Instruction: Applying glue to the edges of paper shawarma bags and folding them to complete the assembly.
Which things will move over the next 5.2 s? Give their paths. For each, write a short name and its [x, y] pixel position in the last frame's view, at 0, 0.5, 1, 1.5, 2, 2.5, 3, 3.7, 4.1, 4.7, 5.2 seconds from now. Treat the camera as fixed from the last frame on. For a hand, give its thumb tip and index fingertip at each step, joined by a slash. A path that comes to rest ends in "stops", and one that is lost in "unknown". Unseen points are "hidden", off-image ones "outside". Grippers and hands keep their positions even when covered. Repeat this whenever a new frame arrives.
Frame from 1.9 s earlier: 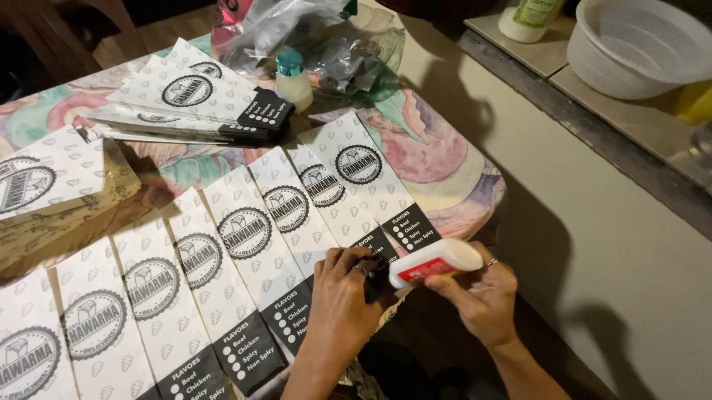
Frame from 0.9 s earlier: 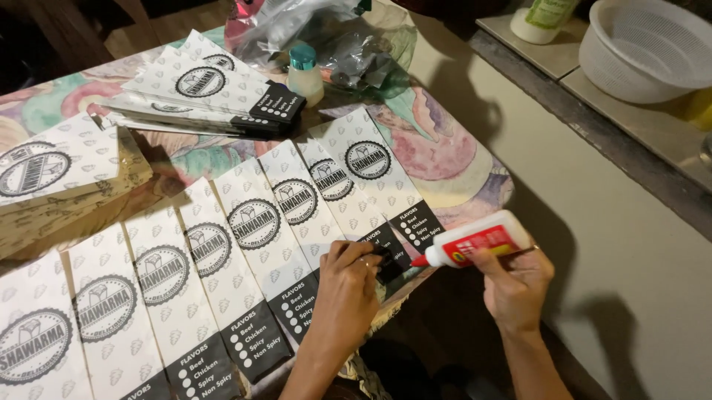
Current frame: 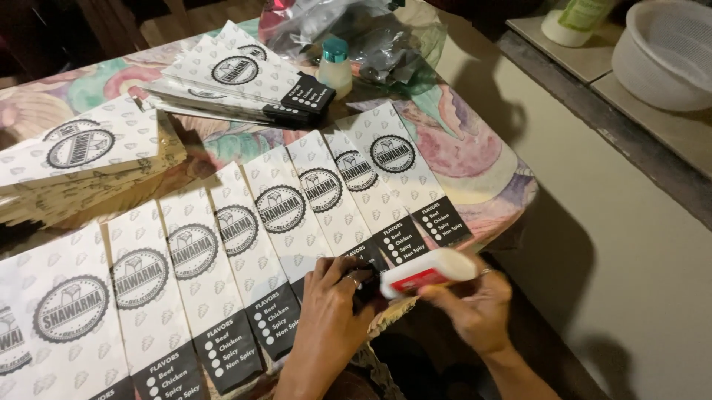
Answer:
white glue bottle with red label: [428, 273] [428, 274] [465, 261] [393, 290] [419, 282] [375, 298] [419, 282] [323, 320] [352, 308] [378, 295] [307, 326]
left hand: [371, 305]/[369, 272] [347, 298]/[371, 272] [341, 290]/[352, 276] [337, 335]/[333, 300] [339, 318]/[332, 298] [306, 323]/[330, 300] [296, 322]/[297, 308] [291, 357]/[286, 324] [284, 341]/[285, 324] [262, 345]/[277, 330] [248, 379]/[240, 361]
right hand: [422, 290]/[431, 264] [421, 288]/[433, 258] [463, 273]/[477, 257] [387, 310]/[396, 280] [413, 297]/[425, 265] [371, 316]/[384, 289] [417, 296]/[431, 261] [321, 343]/[331, 307] [349, 325]/[359, 300] [379, 308]/[387, 287] [306, 349]/[320, 311]

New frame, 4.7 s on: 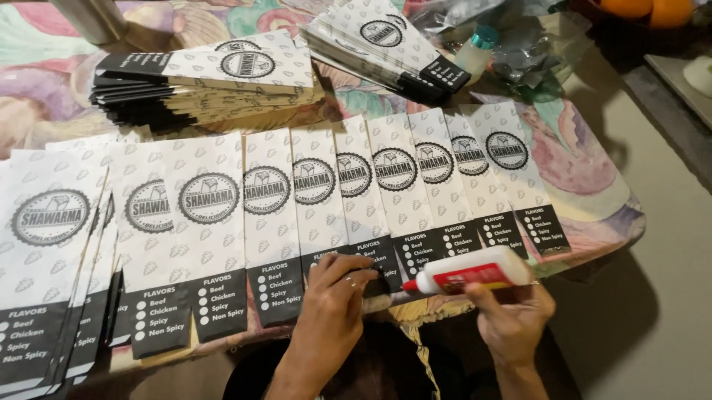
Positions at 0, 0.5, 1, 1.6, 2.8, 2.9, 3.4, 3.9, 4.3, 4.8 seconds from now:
white glue bottle with red label: [472, 273] [403, 279] [405, 281] [381, 287] [311, 300] [325, 298] [344, 293] [381, 285] [326, 286] [259, 305]
left hand: [355, 283]/[373, 274] [335, 309]/[332, 291] [338, 311]/[333, 291] [312, 295]/[330, 293] [286, 331]/[280, 297] [288, 329]/[279, 299] [274, 314]/[282, 299] [260, 318]/[277, 299] [222, 326]/[221, 312] [224, 346]/[223, 308]
right hand: [470, 285]/[482, 268] [398, 298]/[417, 269] [397, 296]/[412, 279] [376, 305]/[395, 279] [305, 325]/[321, 289] [320, 322]/[333, 289] [338, 315]/[357, 282] [380, 303]/[395, 277] [324, 306]/[342, 276] [256, 330]/[272, 292]

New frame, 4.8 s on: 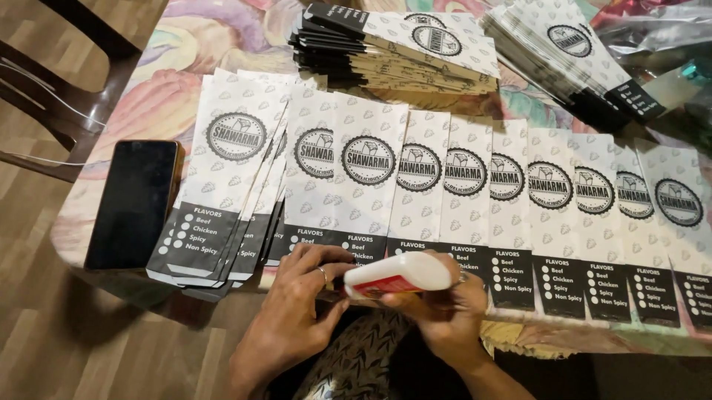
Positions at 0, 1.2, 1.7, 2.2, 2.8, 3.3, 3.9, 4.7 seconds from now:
white glue bottle with red label: [396, 276] [457, 277] [353, 265] [392, 263] [366, 268] [500, 241] outside outside
left hand: [349, 302]/[358, 267] [311, 269]/[320, 253] [290, 292]/[297, 260] [298, 274]/[298, 261] [273, 269]/[295, 261] [284, 296]/[304, 260] [640, 299]/[623, 302] [687, 325]/[697, 301]
right hand: [389, 298]/[410, 268] [455, 292]/[470, 276] [345, 290]/[364, 255] [383, 284]/[406, 257] [359, 294]/[381, 258] [525, 256]/[526, 244] outside outside

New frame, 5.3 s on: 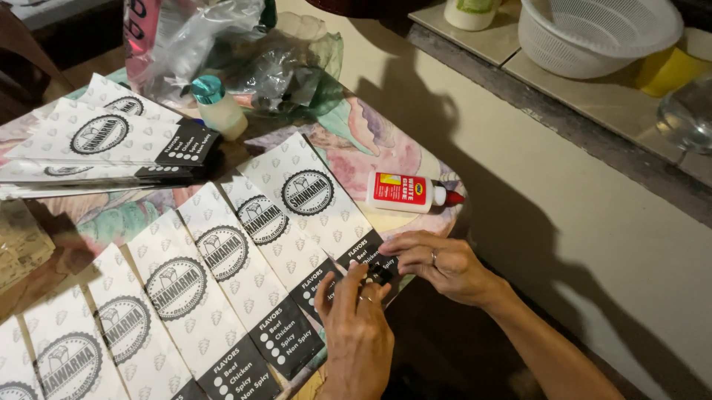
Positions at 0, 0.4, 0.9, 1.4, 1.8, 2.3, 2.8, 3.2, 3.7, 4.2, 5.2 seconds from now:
left hand: [380, 289]/[379, 288] [376, 288]/[372, 287] [375, 286]/[370, 274] [361, 312]/[376, 284] [341, 332]/[330, 318] [349, 342]/[334, 337] [337, 325]/[332, 330] [335, 333]/[327, 322] [340, 325]/[329, 306] [326, 350]/[331, 315] [305, 379]/[295, 379]
right hand: [400, 270]/[395, 265] [394, 265]/[405, 265] [390, 259]/[395, 253] [400, 252]/[391, 253] [365, 317]/[345, 301] [376, 317]/[363, 313] [354, 306]/[362, 308] [347, 305]/[346, 290] [349, 300]/[343, 291] [355, 303]/[337, 296] [329, 356]/[320, 350]

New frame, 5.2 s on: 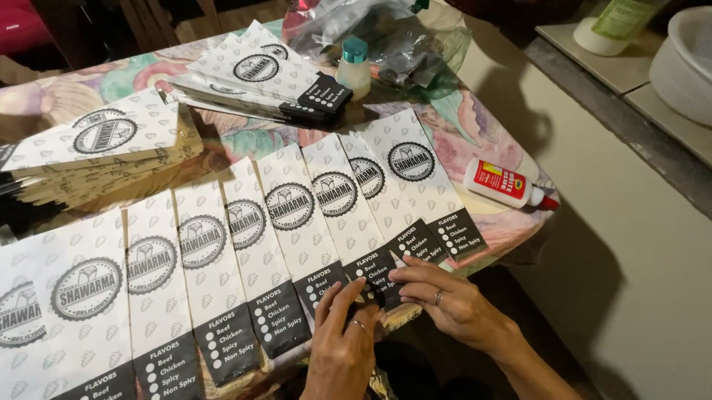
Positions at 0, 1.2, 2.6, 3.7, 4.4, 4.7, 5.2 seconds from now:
left hand: [378, 313]/[371, 310] [370, 305]/[374, 287] [330, 324]/[320, 324] [273, 362]/[267, 345] [277, 360]/[274, 360] [284, 347]/[275, 351] [286, 341]/[274, 333]
right hand: [405, 301]/[400, 292] [399, 281]/[389, 275] [343, 316]/[349, 307] [314, 348]/[298, 325] [315, 344]/[304, 335] [303, 336]/[308, 335] [306, 330]/[296, 320]

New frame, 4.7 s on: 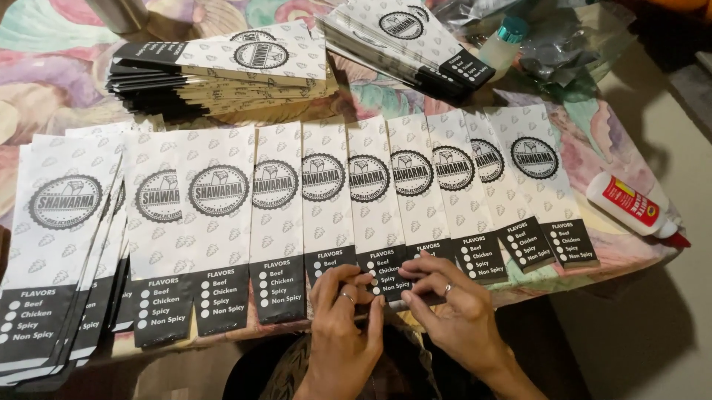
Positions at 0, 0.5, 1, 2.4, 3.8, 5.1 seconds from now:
left hand: [382, 298]/[372, 298] [381, 293]/[375, 282] [368, 289]/[377, 279] [322, 309]/[319, 311] [312, 301]/[318, 291] [262, 323]/[259, 312]
right hand: [403, 293]/[410, 294] [406, 288]/[401, 276] [392, 298]/[398, 274] [353, 305]/[352, 302] [355, 300]/[348, 287] [295, 316]/[293, 312]

